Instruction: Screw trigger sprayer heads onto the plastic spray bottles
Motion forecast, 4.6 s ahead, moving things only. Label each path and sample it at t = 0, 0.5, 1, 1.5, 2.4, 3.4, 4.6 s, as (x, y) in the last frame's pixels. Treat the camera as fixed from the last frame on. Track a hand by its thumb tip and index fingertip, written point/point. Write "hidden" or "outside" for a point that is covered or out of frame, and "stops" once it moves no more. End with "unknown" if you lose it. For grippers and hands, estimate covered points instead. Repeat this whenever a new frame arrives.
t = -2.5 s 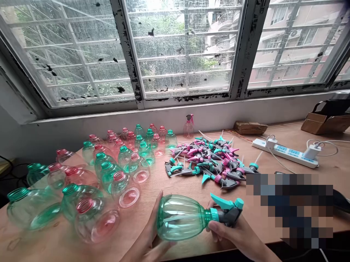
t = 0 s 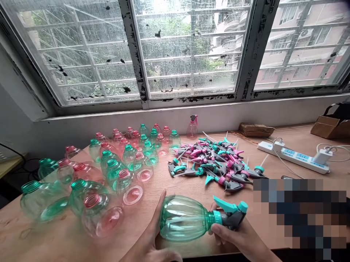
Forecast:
left hand: (177, 251)/(163, 194) (175, 243)/(163, 193) (176, 244)/(163, 194) (175, 240)/(163, 193) (174, 244)/(166, 195) (175, 238)/(162, 193) (175, 245)/(164, 195)

